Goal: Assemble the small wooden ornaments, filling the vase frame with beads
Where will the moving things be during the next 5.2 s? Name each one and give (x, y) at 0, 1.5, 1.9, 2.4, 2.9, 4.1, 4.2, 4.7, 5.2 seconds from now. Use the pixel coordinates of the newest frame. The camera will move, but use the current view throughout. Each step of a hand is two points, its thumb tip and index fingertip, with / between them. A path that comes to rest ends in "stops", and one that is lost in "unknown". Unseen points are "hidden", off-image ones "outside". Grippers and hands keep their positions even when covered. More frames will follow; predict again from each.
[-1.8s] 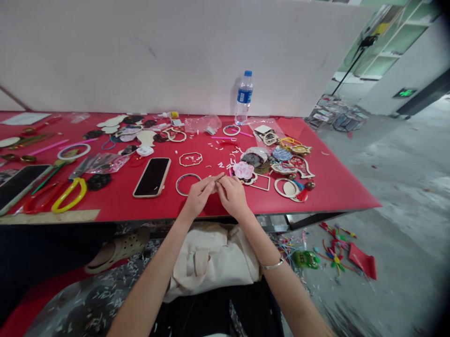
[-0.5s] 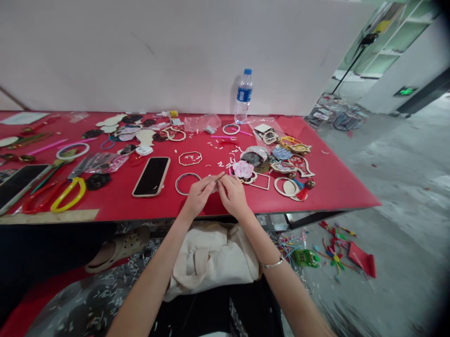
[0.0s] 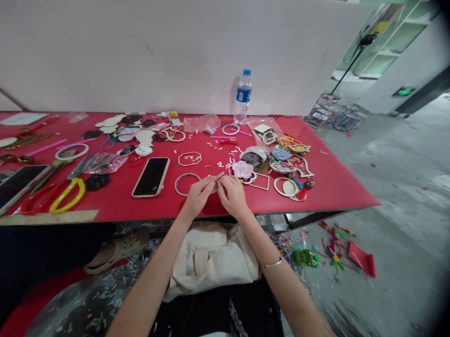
flower-shaped wooden ornament: (217, 179) (217, 181) (217, 180) (217, 182) (206, 183) (210, 184) (212, 187) (213, 192) (212, 192)
left hand: (215, 182)/(222, 174) (218, 184)/(225, 175) (216, 184)/(224, 175) (218, 184)/(225, 177) (194, 175)/(201, 173) (209, 181)/(208, 175) (212, 183)/(212, 177) (217, 187)/(218, 183) (215, 186)/(219, 183)
right hand: (218, 183)/(218, 190) (220, 183)/(220, 192) (219, 184)/(220, 191) (223, 184)/(227, 193) (229, 178)/(226, 176) (229, 173)/(229, 173) (232, 175)/(232, 171) (222, 182)/(219, 178) (218, 183)/(216, 179)

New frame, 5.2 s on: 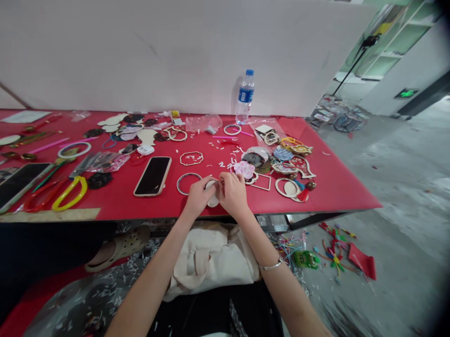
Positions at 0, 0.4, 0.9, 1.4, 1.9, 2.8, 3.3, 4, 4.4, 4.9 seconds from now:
left hand: (216, 186)/(220, 183) (214, 181)/(214, 182) (218, 183)/(212, 186) (214, 185)/(210, 189) (212, 179)/(211, 184) (215, 183)/(219, 179) stops
right hand: (220, 183)/(217, 179) (222, 178)/(221, 180) (221, 179)/(221, 182) (218, 184)/(214, 187) (220, 182)/(217, 180) (220, 182)/(222, 173) stops

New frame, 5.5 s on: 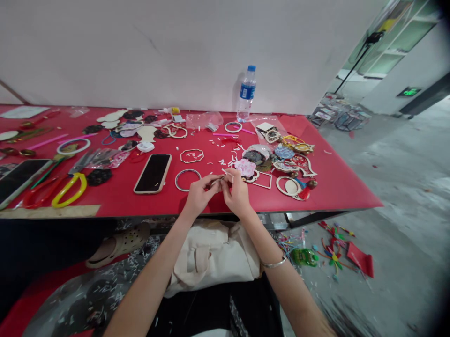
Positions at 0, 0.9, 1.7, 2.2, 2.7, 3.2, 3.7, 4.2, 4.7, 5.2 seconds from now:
pink craft pen tool: (228, 175) (228, 176) (228, 176) (227, 176) (233, 174) (234, 182) (234, 181) (233, 180) stops
left hand: (220, 184)/(222, 178) (219, 184)/(222, 177) (220, 184)/(222, 177) (220, 185)/(223, 178) (214, 180)/(215, 175) (216, 181)/(216, 178) (215, 179)/(212, 177) (218, 183)/(219, 178) (218, 185)/(219, 180) (214, 182)/(215, 178)
right hand: (223, 182)/(223, 172) (223, 182)/(224, 173) (224, 183)/(224, 172) (223, 185)/(223, 174) (230, 178)/(234, 166) (224, 179)/(227, 168) (227, 175)/(224, 177) (221, 178)/(220, 180) (220, 177)/(223, 180) (220, 176)/(225, 172)

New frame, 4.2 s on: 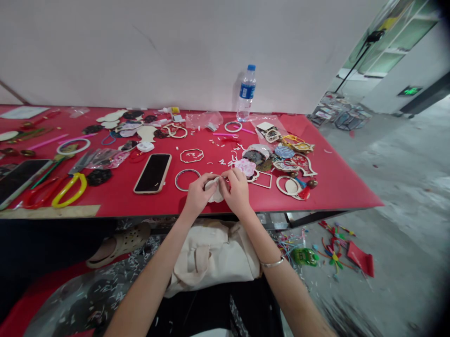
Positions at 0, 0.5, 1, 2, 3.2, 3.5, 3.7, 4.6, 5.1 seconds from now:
pink craft pen tool: (233, 180) (231, 179) (230, 178) (232, 172) (228, 175) stops
right hand: (221, 178)/(220, 180) (220, 177)/(223, 180) (220, 176)/(225, 172) (212, 190)/(210, 194) (225, 180)/(225, 173) (222, 180)/(225, 173) (222, 180)/(223, 173) (223, 181)/(221, 174) (222, 181)/(220, 175)

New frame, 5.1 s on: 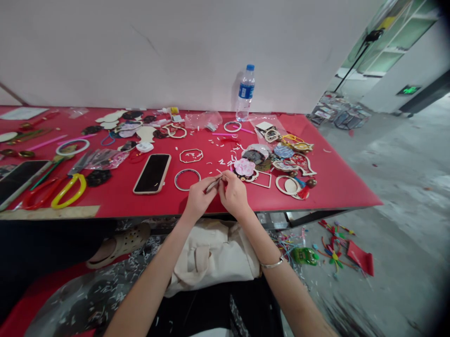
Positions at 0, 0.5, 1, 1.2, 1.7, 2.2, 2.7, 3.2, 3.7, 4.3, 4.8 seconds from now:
flower-shaped wooden ornament: (214, 184) (214, 184) (212, 187) (211, 187) (219, 186) (218, 187) (217, 188) (217, 188) (218, 191) stops
pink craft pen tool: (225, 175) (226, 175) (233, 175) (230, 175) (235, 179) (234, 181) (234, 183) (234, 183) hidden hidden (229, 180)
left hand: (217, 187)/(221, 179) (218, 185)/(219, 177) (213, 182)/(213, 173) (213, 181)/(211, 173) (213, 180)/(215, 174) (213, 180)/(213, 178) (213, 180)/(211, 179) (215, 181)/(212, 179) (221, 186)/(218, 180) (217, 183)/(218, 182) (212, 180)/(215, 180)
right hand: (221, 181)/(219, 174) (225, 183)/(224, 174) (231, 176)/(228, 168) (219, 178)/(223, 168) (227, 175)/(233, 165) (225, 177)/(230, 167) (223, 179)/(229, 168) (222, 179)/(229, 168) (221, 180)/(220, 180) (218, 182)/(219, 182) (219, 178)/(223, 176)

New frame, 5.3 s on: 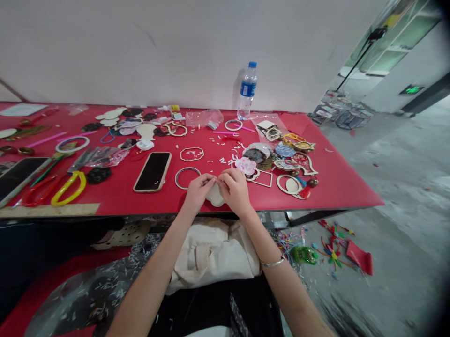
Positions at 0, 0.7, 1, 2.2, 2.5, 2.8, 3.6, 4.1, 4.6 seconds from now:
right hand: (218, 180)/(217, 183) (220, 179)/(221, 170) (222, 179)/(225, 168) (222, 180)/(223, 170) (223, 180)/(223, 170) (222, 181)/(222, 172) stops

